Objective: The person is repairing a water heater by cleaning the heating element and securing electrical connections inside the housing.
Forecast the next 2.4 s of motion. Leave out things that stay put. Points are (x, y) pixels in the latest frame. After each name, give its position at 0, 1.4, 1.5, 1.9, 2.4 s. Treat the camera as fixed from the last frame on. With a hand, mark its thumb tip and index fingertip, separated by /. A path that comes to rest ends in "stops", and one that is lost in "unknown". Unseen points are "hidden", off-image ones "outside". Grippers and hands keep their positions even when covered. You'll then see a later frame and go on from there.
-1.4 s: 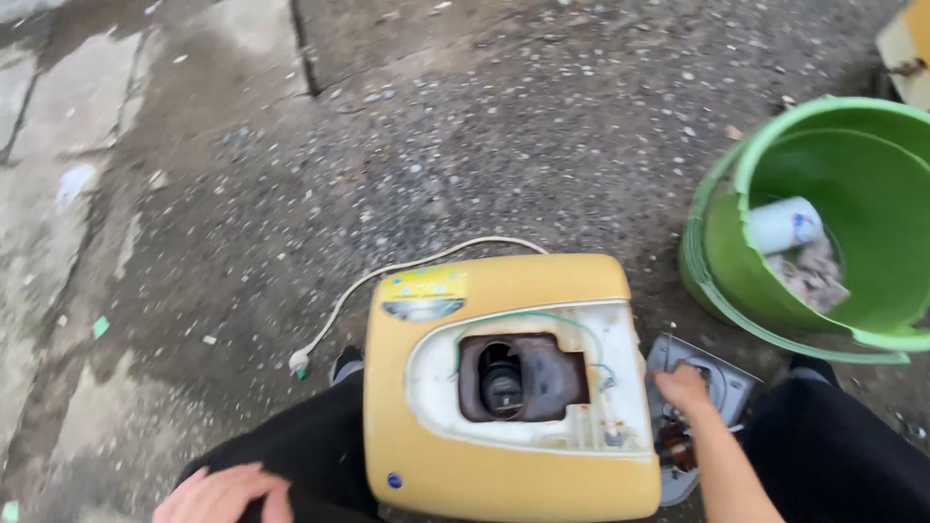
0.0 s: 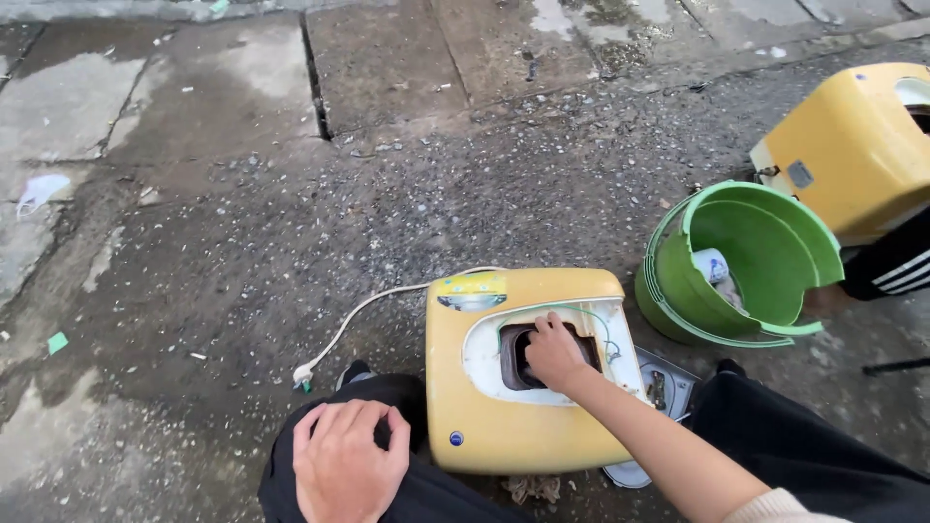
left hand: (387, 415)/(385, 421) (401, 430)/(400, 440) (402, 432)/(401, 442) stops
right hand: (531, 364)/(544, 354) (569, 357)/(568, 365) (569, 356)/(568, 366) (570, 358)/(563, 363) (568, 344)/(564, 352)

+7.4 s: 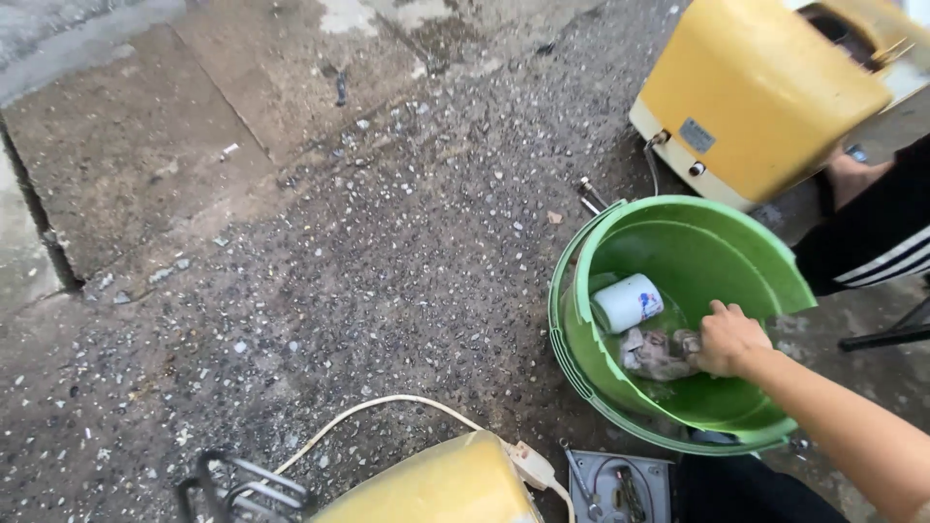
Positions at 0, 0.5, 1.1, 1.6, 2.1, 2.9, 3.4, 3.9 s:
pinkish-grey rag: (658, 353) (690, 399) (687, 369) (672, 336) (709, 305) (683, 360) (654, 381) (647, 382)
right hand: (699, 359)/(715, 349) (759, 402)/(760, 407) (709, 379)/(710, 362) (719, 317)/(675, 310) (771, 269)/(753, 272) (714, 331)/(673, 333) (620, 349)/(630, 375) (617, 369)/(620, 376)

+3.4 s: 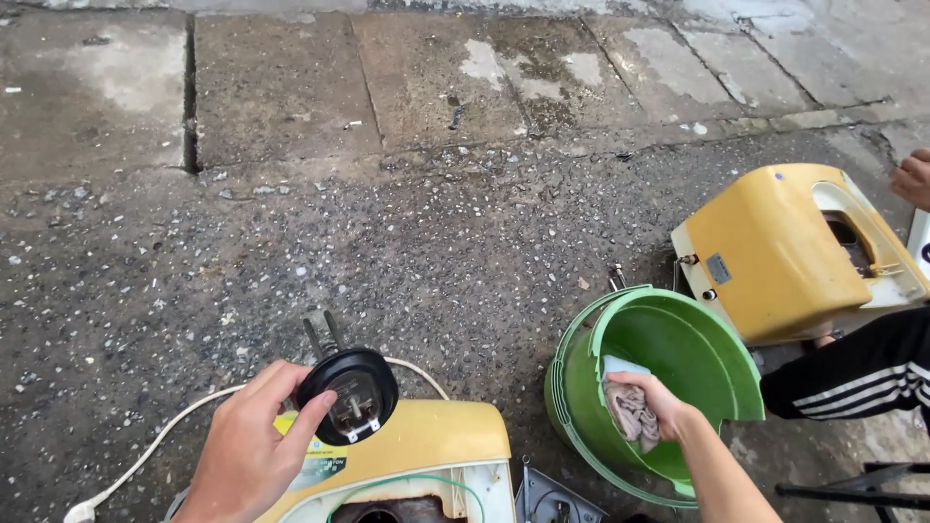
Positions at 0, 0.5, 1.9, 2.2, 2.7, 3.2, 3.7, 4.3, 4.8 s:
metal heating element: (349, 392) (355, 395) (362, 350) (367, 347) (353, 340) (360, 340) (366, 345) (374, 359) (332, 347)
black oval rubber gasket: (347, 395) (355, 396) (357, 348) (362, 342) (348, 335) (358, 341) (364, 346) (372, 361) (321, 403)
pinkish-grey rag: (632, 411) (624, 415) (622, 399) (623, 395) (634, 372) (669, 343) (684, 335) (695, 341) (714, 345)
left hand: (322, 405)/(320, 392) (334, 403)/(332, 391) (331, 361)/(332, 353) (337, 353)/(338, 342) (324, 345)/(323, 334) (335, 351)/(334, 337) (341, 357)/(341, 343) (346, 368)/(349, 350) (289, 419)/(294, 397)
right hand: (615, 375)/(614, 400) (605, 394)/(603, 403) (609, 402)/(605, 395) (608, 400)/(608, 392) (637, 353)/(628, 354) (688, 322)/(682, 319) (702, 317)/(699, 313) (705, 316)/(698, 317) (739, 325)/(733, 335)

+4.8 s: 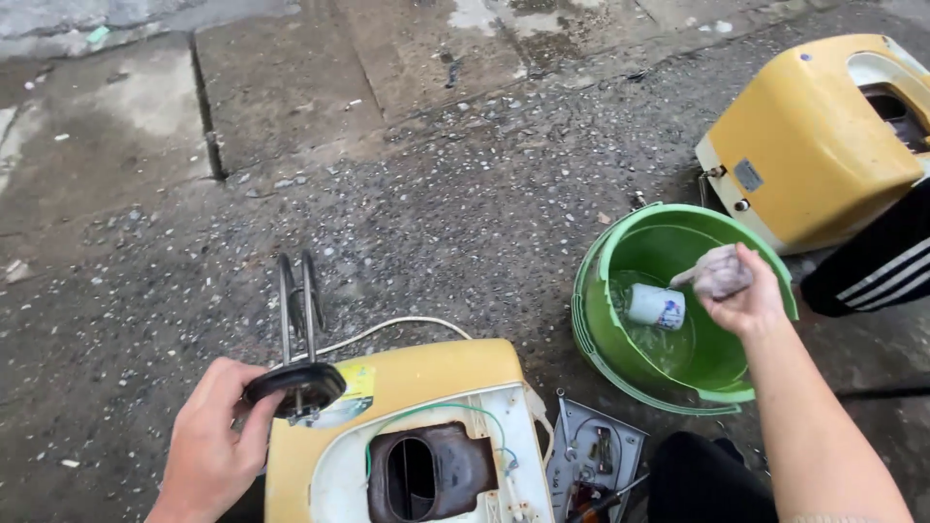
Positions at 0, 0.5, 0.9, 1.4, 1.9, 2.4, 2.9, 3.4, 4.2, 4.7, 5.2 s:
metal heating element: (298, 334) outside outside outside outside outside outside outside outside stops
black oval rubber gasket: (295, 386) outside outside outside outside outside outside outside outside outside outside
pinkish-grey rag: (718, 272) (373, 278) outside outside outside outside outside outside outside outside outside
left hand: (267, 404)/(267, 384) outside outside outside outside outside outside outside outside outside outside
right hand: (742, 246)/(737, 257) (325, 276)/(353, 298) outside outside outside outside outside outside outside outside outside

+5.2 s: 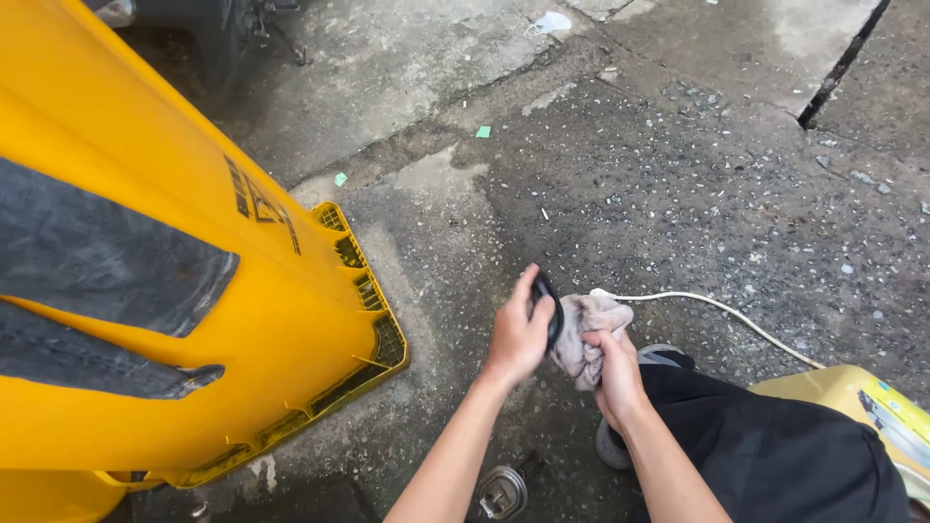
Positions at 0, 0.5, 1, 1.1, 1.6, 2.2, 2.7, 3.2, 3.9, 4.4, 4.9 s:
metal heating element: (507, 488) (507, 488) (507, 488) (507, 488) (507, 488) (507, 488) (507, 488) (514, 414) (530, 372) (530, 362) (519, 332)
black oval rubber gasket: (546, 309) (562, 334) (570, 301) (559, 309) (516, 339) (481, 363) (474, 446) stops
pinkish-grey rag: (587, 334) (594, 335) (601, 318) (595, 316) (548, 335) (619, 324) (618, 323) (577, 332) (590, 328) (626, 318) (633, 320)
left hand: (551, 303)/(539, 270) (566, 310)/(555, 299) (570, 317)/(566, 295) (564, 313)/(566, 282) (510, 293)/(547, 300) (459, 361)/(469, 354) (481, 469)/(464, 431) (504, 447)/(486, 420) (516, 412)/(499, 382) (456, 439)/(431, 400) (412, 376)/(398, 349)
right hand: (584, 332)/(587, 312) (596, 326)/(581, 321) (581, 338)/(588, 323) (580, 342)/(586, 324) (555, 372)/(550, 330) (628, 334)/(640, 321) (630, 334)/(633, 313) (587, 350)/(585, 322) (585, 364)/(579, 324) (624, 326)/(626, 309) (634, 323)/(618, 291)

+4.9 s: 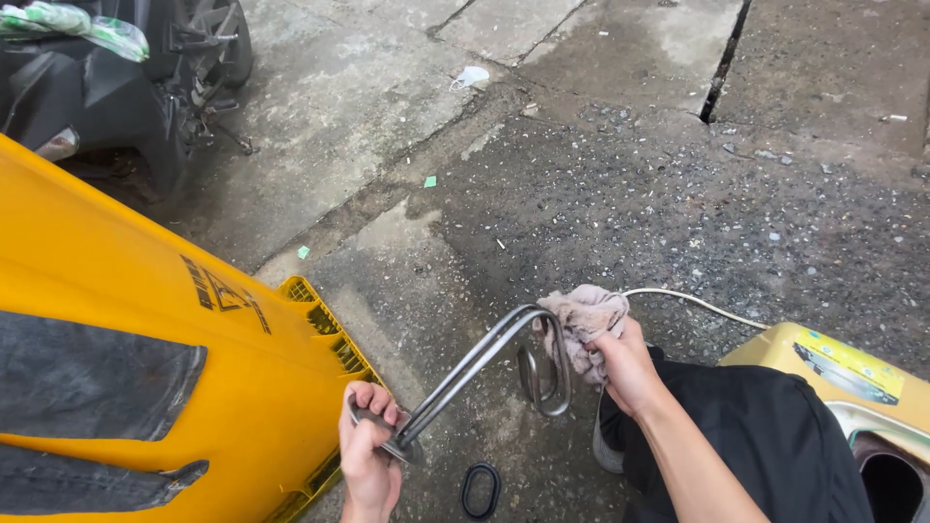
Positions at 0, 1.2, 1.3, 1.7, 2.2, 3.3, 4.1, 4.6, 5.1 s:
metal heating element: (480, 363) (491, 345) (496, 343) (492, 330) (538, 354) (530, 339) (572, 339) (550, 335) (584, 332)
pinkish-grey rag: (581, 327) (602, 312) (624, 309) (585, 327) (567, 340) (575, 328) (585, 333) (593, 348) (589, 357)
left hand: (388, 431)/(369, 407) (430, 399)/(411, 380) (429, 392)/(415, 379) (419, 417)/(425, 424) (453, 440)/(448, 427) (448, 429)/(446, 423) (530, 443)/(499, 418) (493, 432)/(467, 399) (503, 429)/(479, 388)
right hand: (583, 329)/(563, 303) (617, 316)/(600, 295) (640, 314)/(627, 293) (612, 324)/(588, 307) (615, 330)/(593, 319) (619, 324)/(595, 310) (623, 310)/(588, 292) (656, 308)/(624, 289) (684, 347)/(663, 330)

